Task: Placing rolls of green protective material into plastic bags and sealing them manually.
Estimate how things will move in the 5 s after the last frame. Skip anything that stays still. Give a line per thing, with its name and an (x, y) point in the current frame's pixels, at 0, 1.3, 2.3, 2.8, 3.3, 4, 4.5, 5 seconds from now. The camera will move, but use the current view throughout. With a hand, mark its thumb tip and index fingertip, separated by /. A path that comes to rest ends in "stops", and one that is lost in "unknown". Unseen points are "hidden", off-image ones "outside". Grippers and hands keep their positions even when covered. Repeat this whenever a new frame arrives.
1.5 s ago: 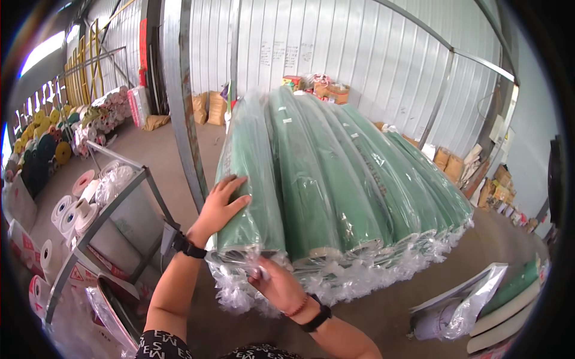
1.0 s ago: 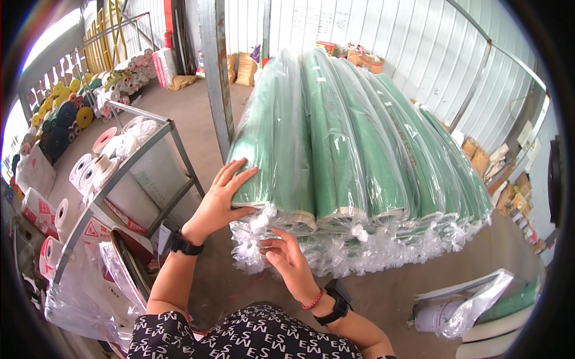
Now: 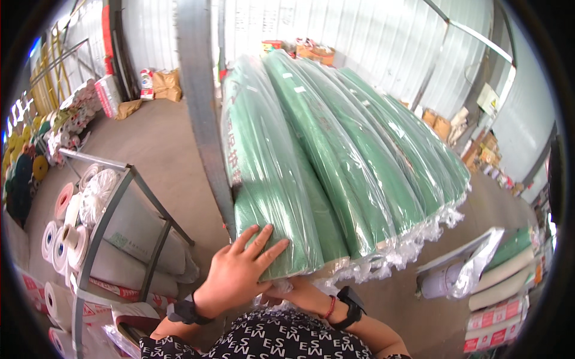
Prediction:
green roll sealed in plastic: (263, 171) (389, 195) hidden hidden hidden hidden hidden hidden
clear plastic bag: (476, 260) (476, 260) (476, 260) (474, 251) (485, 250) (495, 240) (480, 269) (461, 295)
clear plastic bag: hidden hidden hidden hidden (481, 251) (494, 239) (476, 264) (460, 278)
left hand: (266, 276)/(284, 241) (370, 284)/(366, 268) (469, 281)/(468, 278) (461, 276)/(461, 274) (474, 255)/(473, 257) (489, 237)/(489, 239) (472, 268)/(472, 272) (471, 257)/(470, 261)
right hand: (267, 288)/(264, 281) (361, 327)/(353, 320) outside (432, 335)/(426, 335) (417, 343)/(411, 344) outside (473, 289)/(466, 285) (426, 339)/(426, 337)

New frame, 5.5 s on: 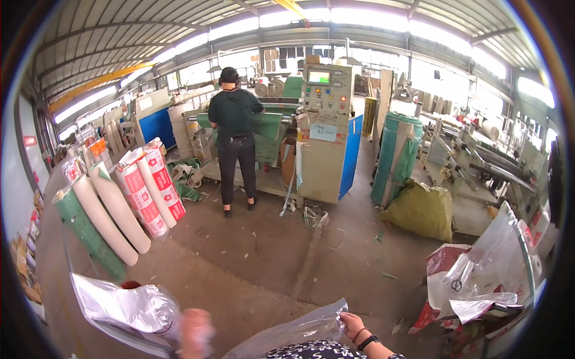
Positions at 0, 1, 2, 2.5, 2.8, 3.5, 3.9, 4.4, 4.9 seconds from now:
clear plastic bag: (292, 330) (306, 304) (336, 305) (326, 315) (322, 317) (323, 316) (318, 315) (354, 289) (365, 273)
clear plastic bag: hidden hidden (299, 306) (295, 310) (293, 312) (288, 317) (279, 322) (269, 329) (245, 266)
left hand: (197, 323)/(202, 321) (301, 325)/(306, 322) (301, 313)/(309, 312) (290, 315)/(299, 314) (287, 318)/(297, 316) (288, 322)/(297, 320) (272, 318)/(277, 323) (245, 312)/(248, 307) (220, 218)/(221, 218)
right hand: (343, 313)/(338, 313) (308, 323)/(308, 321) (344, 294)/(338, 300) (339, 297)/(333, 299) (338, 301)/(331, 302) (336, 304)/(329, 306) (335, 301)/(327, 304) (426, 272)/(426, 275) (419, 211)/(419, 209)

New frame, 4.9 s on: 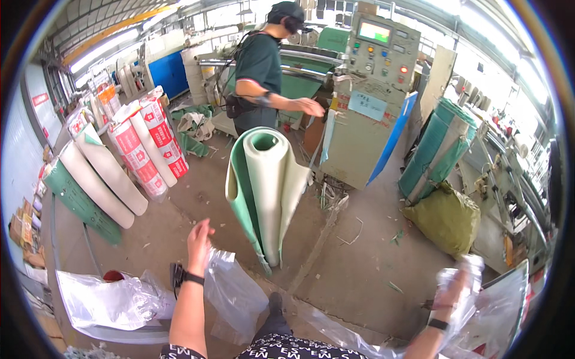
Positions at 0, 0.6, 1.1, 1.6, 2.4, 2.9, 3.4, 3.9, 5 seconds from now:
clear plastic bag: (377, 344) (322, 240) (364, 263) (373, 282) (385, 293) (384, 339) (408, 299) (389, 294) outside
clear plastic bag: (234, 296) (236, 247) (254, 252) (286, 311) (340, 277) (377, 248) (389, 267) (400, 286) (384, 253)
green roll with white backing: (265, 193) (280, 207) (318, 223) (341, 312) (353, 300) (371, 285) (353, 343) (355, 329) (370, 294)
left hand: (206, 227)/(209, 223) (258, 229)/(262, 192) (311, 256)/(283, 212) (330, 343)/(334, 310) (363, 300)/(379, 317) (402, 278)/(412, 292) (377, 334)/(383, 346) (377, 326)/(387, 311) (353, 262)/(373, 251)
right hand: (464, 269)/(463, 261) (302, 212)/(297, 208) (329, 221)/(322, 219) (363, 303)/(354, 300) (377, 330)/(373, 319) outside (404, 317)/(405, 312) (385, 317)/(386, 314) unknown

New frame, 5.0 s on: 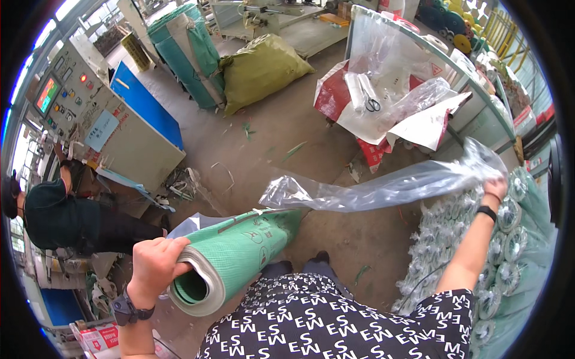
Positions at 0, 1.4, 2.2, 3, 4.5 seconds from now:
clear plastic bag: (391, 188) (211, 219) (218, 209) (241, 205) (252, 207)
clear plastic bag: (193, 226) (167, 231) (191, 256) (194, 210) hidden
green roll with white backing: (235, 256) (227, 269) (242, 253) (249, 256) (247, 259)
left hand: (193, 265)/(184, 245) (214, 272)/(197, 258) (199, 227)/(202, 221) (238, 220)/(233, 204) (242, 222)/(241, 210)
right hand: (493, 163)/(490, 160) (215, 206)/(221, 221) (225, 188)/(213, 217) (245, 184)/(225, 205) (263, 188)/(238, 196)

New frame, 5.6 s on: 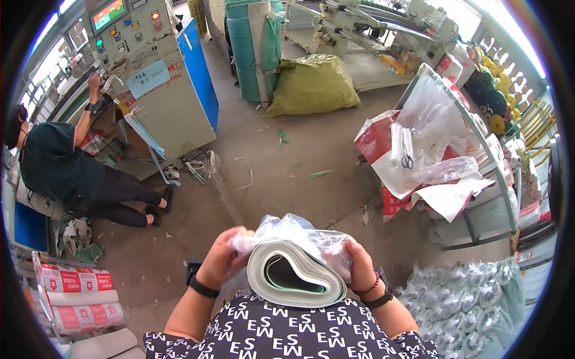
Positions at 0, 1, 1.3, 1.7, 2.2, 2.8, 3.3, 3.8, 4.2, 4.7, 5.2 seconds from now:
clear plastic bag: (296, 235) (235, 233) (163, 233) (190, 226) (298, 163) (310, 257) (346, 264) (419, 323) (401, 293) (345, 293) (356, 329)
clear plastic bag: hidden hidden (200, 203) (226, 217) (282, 243) (261, 266) (246, 305) outside (301, 346) outside outside
green roll with white backing: (292, 271) (235, 246) (181, 237) (201, 230) (309, 206) (304, 288) (331, 300) (394, 356) (397, 323) (349, 325) (377, 339)
left hand: (242, 240)/(249, 241) (247, 247)/(245, 245) (247, 253)/(245, 253) (254, 245)/(252, 247) (291, 214)/(289, 222) (277, 277)/(272, 279) (240, 144)/(235, 167) unknown
right hand: (349, 240)/(318, 251) (289, 239)/(289, 239) (275, 240)/(275, 241) (275, 244)/(275, 246) (333, 207)/(329, 213) (337, 283)/(331, 287) (468, 144)/(472, 157) (545, 187)/(550, 179) (508, 207)/(490, 216) (356, 322)/(324, 256) (328, 358)/outside

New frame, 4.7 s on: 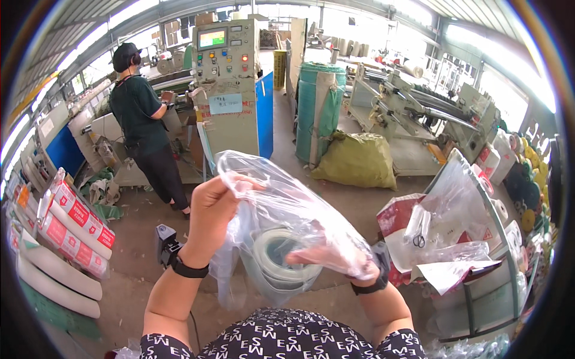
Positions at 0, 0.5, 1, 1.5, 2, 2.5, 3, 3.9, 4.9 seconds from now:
clear plastic bag: (287, 224) (282, 248) (323, 260) (326, 226) (312, 265) (323, 254) (327, 269) (341, 269) (341, 277)
clear plastic bag: (226, 260) (248, 297) (264, 310) (303, 335) (287, 325) (298, 284) (297, 249) (309, 248) (314, 246)
green roll with white backing: (283, 262) (299, 284) (316, 290) (325, 255) (311, 259) (328, 254) (334, 288) (341, 289) (340, 294)
left hand: (243, 185)/(253, 189) (307, 270)/(297, 219) (313, 262)/(321, 236) (308, 255)/(359, 283) (297, 252)/(313, 261) (303, 248)/(310, 240) (323, 279)/(326, 268) (336, 275)/(342, 263) (341, 276)/(347, 263)
right hand: (289, 260)/(284, 198) (252, 200)/(244, 188) (315, 274)/(271, 232) (332, 152)/(322, 179) (356, 298)/(360, 296) (332, 296)/(325, 290) (332, 255)/(336, 244) (345, 279)/(351, 262) (346, 274)/(352, 265)

